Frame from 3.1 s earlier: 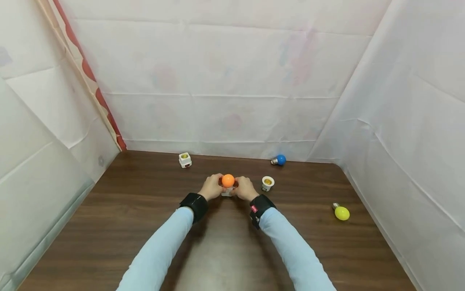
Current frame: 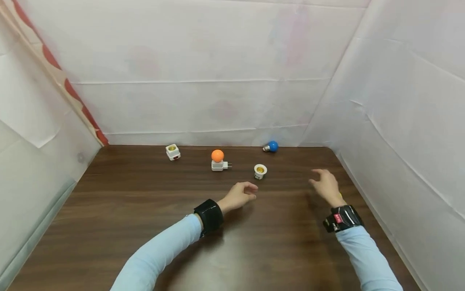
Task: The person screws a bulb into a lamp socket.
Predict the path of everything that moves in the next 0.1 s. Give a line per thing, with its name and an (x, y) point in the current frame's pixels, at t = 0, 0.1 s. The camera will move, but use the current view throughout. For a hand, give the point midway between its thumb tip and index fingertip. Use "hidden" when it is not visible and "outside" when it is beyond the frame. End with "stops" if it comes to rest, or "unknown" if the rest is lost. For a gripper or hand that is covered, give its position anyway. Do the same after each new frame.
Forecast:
right hand: (306, 175) (320, 182)

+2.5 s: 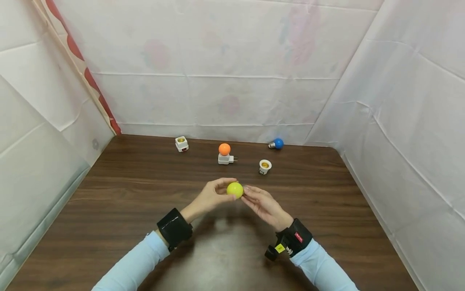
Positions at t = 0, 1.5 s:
right hand: (238, 190) (269, 164)

